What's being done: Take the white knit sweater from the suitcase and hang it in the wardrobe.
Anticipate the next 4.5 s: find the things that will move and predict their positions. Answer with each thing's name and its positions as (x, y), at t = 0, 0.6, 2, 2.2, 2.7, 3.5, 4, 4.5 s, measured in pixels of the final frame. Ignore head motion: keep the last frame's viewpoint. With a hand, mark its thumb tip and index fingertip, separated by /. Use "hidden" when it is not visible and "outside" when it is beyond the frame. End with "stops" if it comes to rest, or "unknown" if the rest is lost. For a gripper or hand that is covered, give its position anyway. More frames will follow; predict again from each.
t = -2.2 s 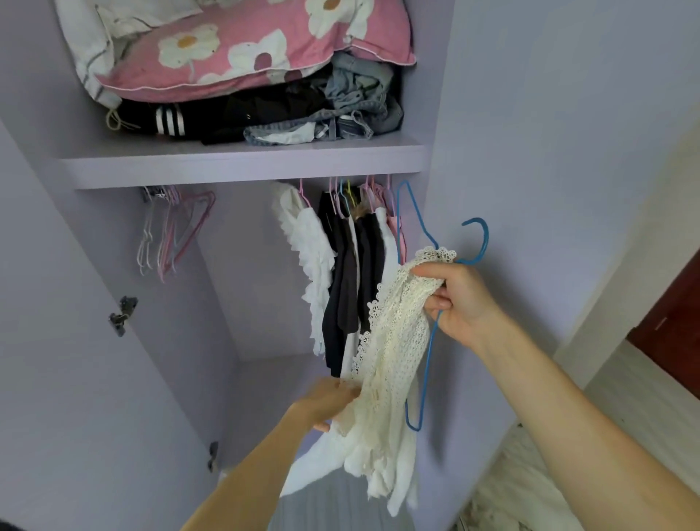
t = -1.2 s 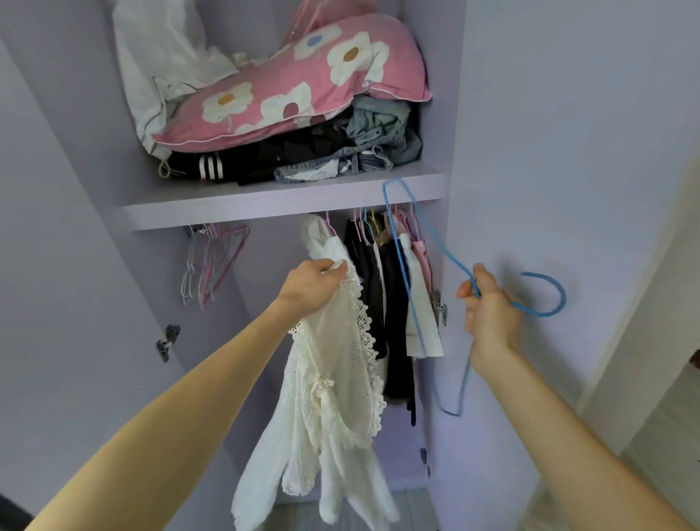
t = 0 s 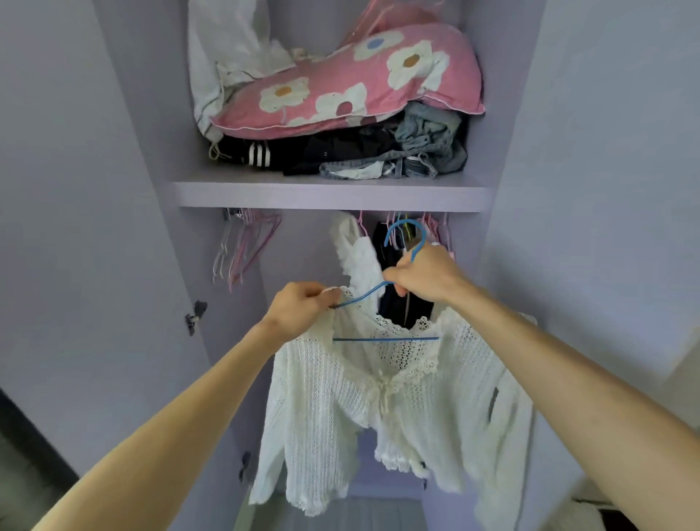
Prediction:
white knit sweater: (383, 400) (391, 391) (335, 386) (350, 373) (341, 308) (343, 289) (352, 294) (338, 319)
dark blue hanger: (394, 307) (398, 300) (339, 299) (340, 294) (339, 252) (368, 229) (366, 227) (354, 229)
left hand: (339, 284)/(333, 307) (345, 284)/(339, 299) (301, 272)/(303, 250) (291, 242)/(291, 204) (291, 209)/(286, 184) (287, 205)/(281, 183) (286, 204)/(280, 182) (289, 225)/(282, 189)
right hand: (390, 274)/(400, 293) (388, 264)/(394, 285) (376, 299)/(384, 316) (369, 285)/(379, 299) (354, 272)/(350, 274) (361, 260)/(370, 257) (351, 256)/(359, 253) (342, 275)/(352, 269)

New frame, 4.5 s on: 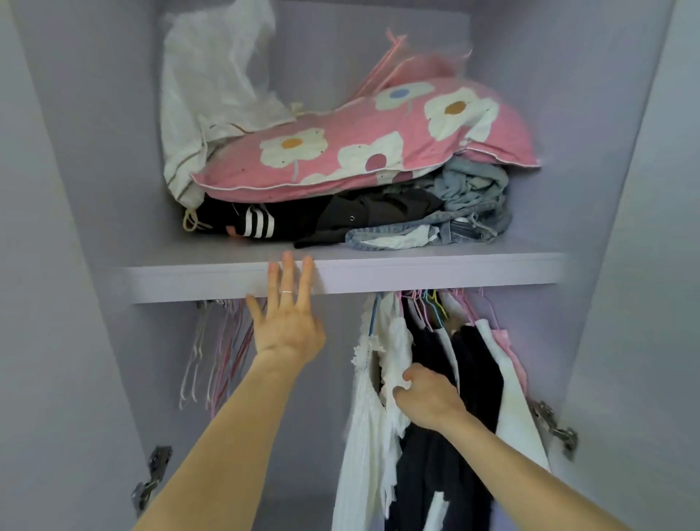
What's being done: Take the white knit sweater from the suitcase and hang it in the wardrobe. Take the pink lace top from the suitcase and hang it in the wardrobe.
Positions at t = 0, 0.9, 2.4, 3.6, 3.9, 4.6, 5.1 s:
left hand: (309, 314)/(303, 259) outside outside unknown
right hand: (398, 388)/(404, 375) outside outside unknown

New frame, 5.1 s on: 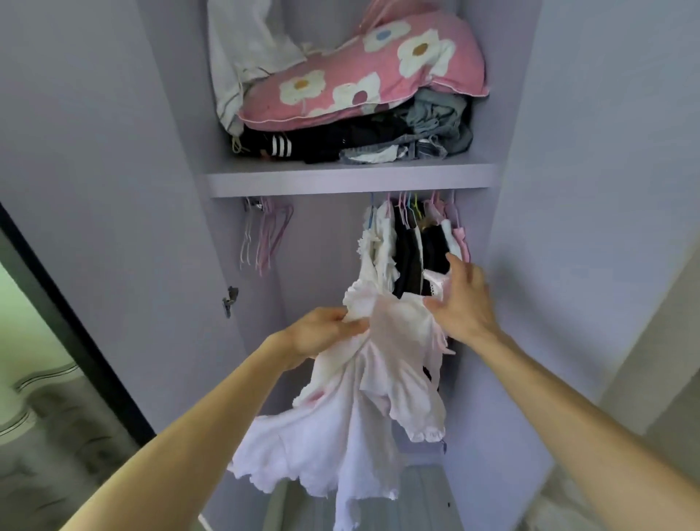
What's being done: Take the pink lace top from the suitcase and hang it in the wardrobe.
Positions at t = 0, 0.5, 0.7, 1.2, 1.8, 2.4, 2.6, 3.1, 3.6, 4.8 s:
pink lace top: (361, 394) (373, 352) (373, 335) (357, 349) (357, 355) (349, 346) (356, 348) (370, 366) (372, 364) (229, 295)
left hand: (373, 321)/(360, 337) (374, 257)/(377, 255) (341, 258)/(338, 268) (332, 282)/(316, 284) (290, 288)/(278, 282) (270, 298)/(262, 304) (278, 292)/(268, 310) (326, 268)/(315, 275) (363, 302)/(353, 306) (215, 251)/(208, 222)
right hand: (428, 300)/(444, 263) (401, 322)/(407, 333) (425, 291)/(422, 291) (421, 251)/(415, 250) (429, 304)/(423, 295) (432, 260)/(423, 254) (431, 263)/(435, 266) (400, 291)/(409, 292) (377, 295)/(378, 292) (264, 250)/(268, 253)

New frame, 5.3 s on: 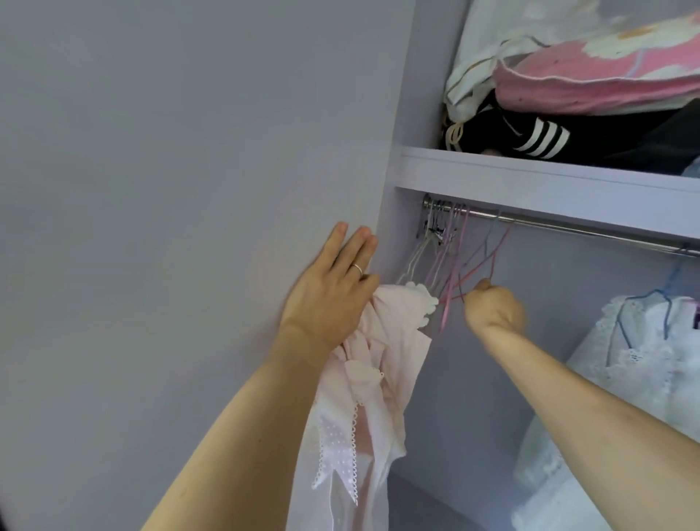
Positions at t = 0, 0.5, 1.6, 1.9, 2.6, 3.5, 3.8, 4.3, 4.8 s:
pink lace top: (361, 400) (361, 397) (355, 396) (359, 429) outside hidden hidden hidden hidden
light blue hanger: (481, 257) (481, 257) (466, 312) (507, 358) hidden hidden hidden hidden hidden
red wire hanger: (481, 268) (541, 296) stops
left hand: (364, 283)/(360, 270) (368, 282)/(369, 263) (362, 285)/(365, 262) (361, 297)/(369, 273) outside unknown
right hand: (488, 285)/(482, 302) (472, 296)/(530, 311) (483, 361)/(479, 360) (513, 402)/(504, 398) unknown

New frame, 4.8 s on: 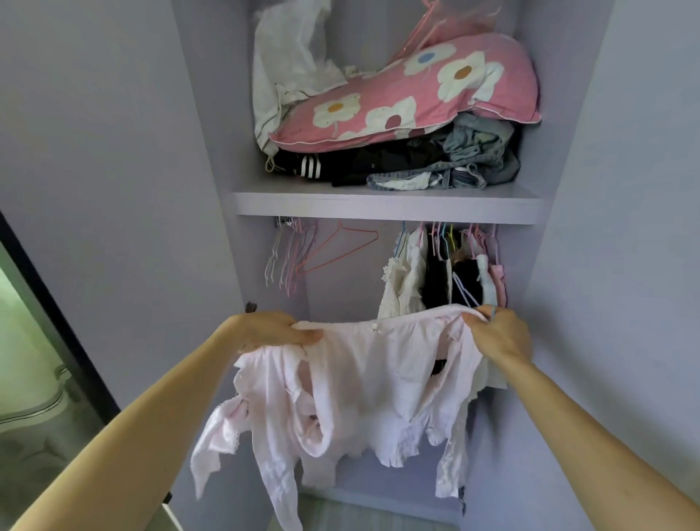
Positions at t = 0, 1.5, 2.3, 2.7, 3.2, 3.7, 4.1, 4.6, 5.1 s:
pink lace top: (350, 389) (329, 392) (345, 376) (326, 327) (277, 322) (308, 363) (337, 347) (353, 362) (389, 395)
light blue hanger: (468, 298) (394, 357) (394, 327) (370, 247) (308, 223) (304, 286) (333, 272) (355, 296) (385, 326)
left hand: (325, 339)/(311, 352) (325, 322)/(335, 329) (359, 289)/(350, 291) (332, 216)/(324, 221) (263, 191)/(253, 207) (253, 260)/(259, 259) (297, 261)/(293, 267) (340, 289)/(334, 285) (359, 318)/(362, 309)
right hand: (471, 312)/(466, 317) (397, 329)/(388, 337) (408, 294)/(423, 295) (373, 370)/(373, 367) (346, 325)/(351, 331) (374, 270)/(370, 267) (372, 279)/(384, 276) (391, 290)/(416, 305) (416, 330)/(434, 335)

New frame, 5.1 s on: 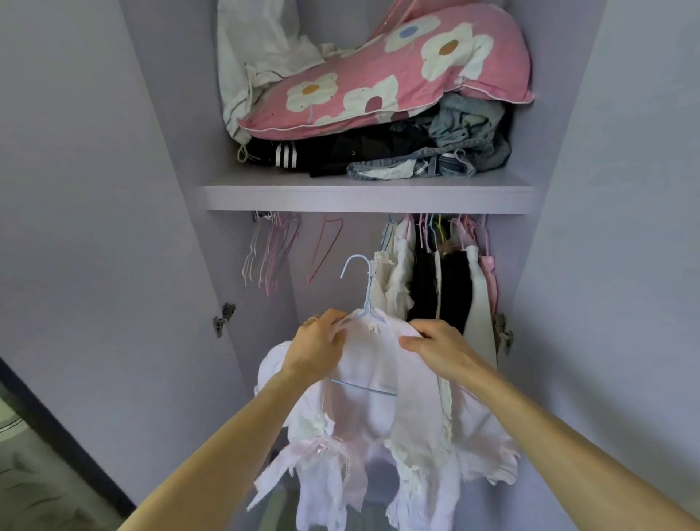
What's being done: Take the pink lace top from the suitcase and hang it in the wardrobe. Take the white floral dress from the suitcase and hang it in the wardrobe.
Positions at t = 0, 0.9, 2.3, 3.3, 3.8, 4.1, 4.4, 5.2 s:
pink lace top: (372, 416) (326, 305) (317, 265) (317, 265) hidden hidden hidden hidden
light blue hanger: (366, 339) (345, 243) (324, 200) hidden hidden hidden hidden hidden
left hand: (341, 327)/(344, 317) (285, 212)/(283, 186) (317, 265)/(324, 238) outside outside outside outside outside
right hand: (402, 341)/(421, 347) (351, 253)/(343, 264) (362, 288)/(366, 281) outside outside outside outside outside

